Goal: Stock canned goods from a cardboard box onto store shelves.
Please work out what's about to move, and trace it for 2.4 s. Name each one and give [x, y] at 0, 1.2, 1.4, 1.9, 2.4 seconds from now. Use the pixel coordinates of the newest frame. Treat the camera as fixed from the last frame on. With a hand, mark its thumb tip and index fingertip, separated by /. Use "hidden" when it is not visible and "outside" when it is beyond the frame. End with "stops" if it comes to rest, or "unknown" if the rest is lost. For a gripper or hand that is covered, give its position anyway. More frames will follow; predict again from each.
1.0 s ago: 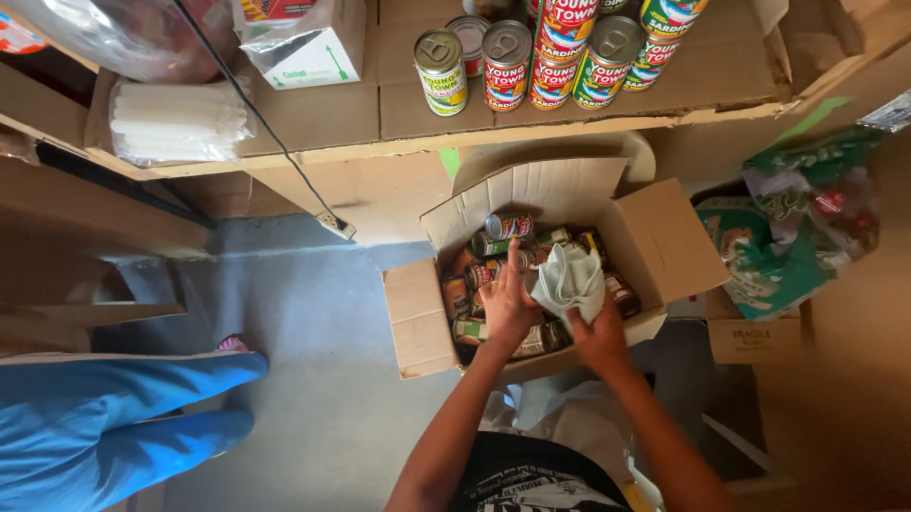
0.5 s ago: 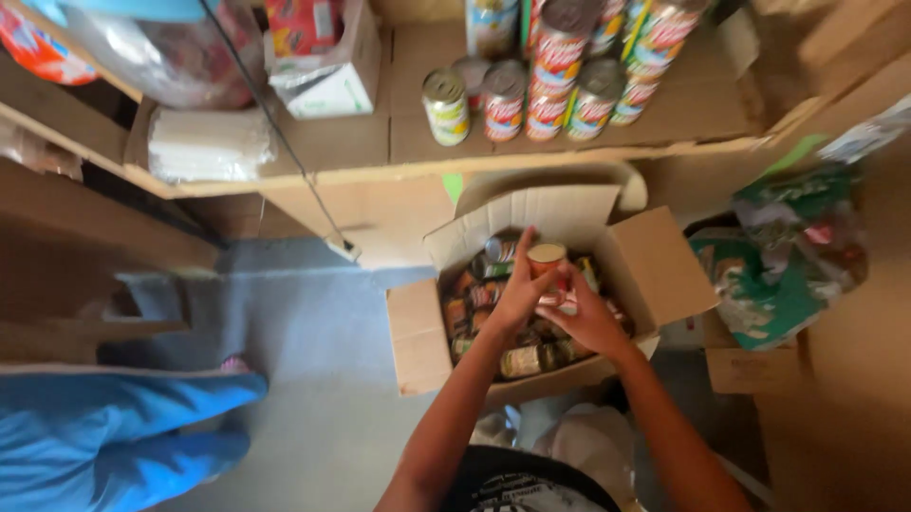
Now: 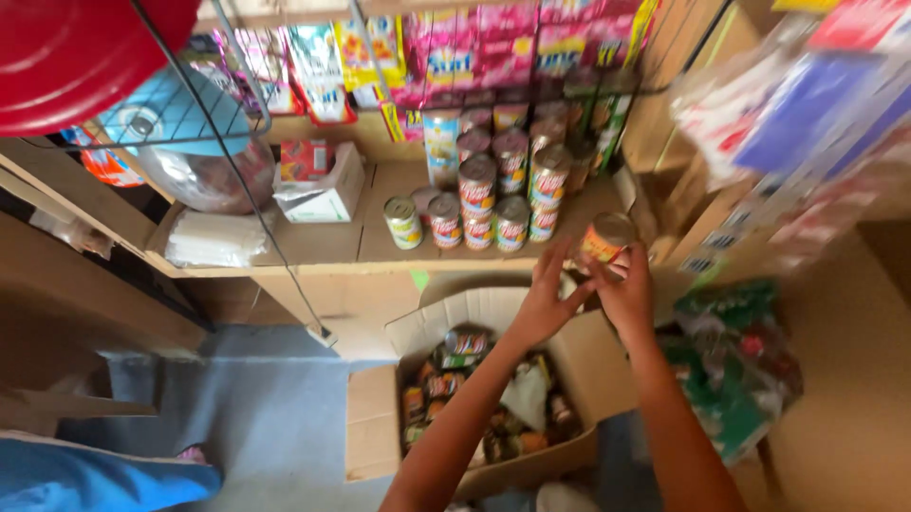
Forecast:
pale green cloth: [527, 395] [527, 395] [527, 395] [527, 395] [520, 362]
short orange can: [608, 239] [592, 203] hidden hidden hidden
dark can with cream label: [465, 447] [465, 447] [473, 421] [500, 382] [505, 400]
orange and green labeled can: [430, 436] [430, 436] [423, 424] [455, 411] [464, 422]
left hand: [592, 288]/[567, 238] [485, 427]/[490, 391] [454, 426]/[455, 401] [466, 420]/[451, 385] [446, 389]/[471, 405]
right hand: [585, 265]/[606, 239] [524, 412]/[520, 401] [482, 437]/[495, 406] [506, 394]/[522, 375] [535, 386]/[529, 372]

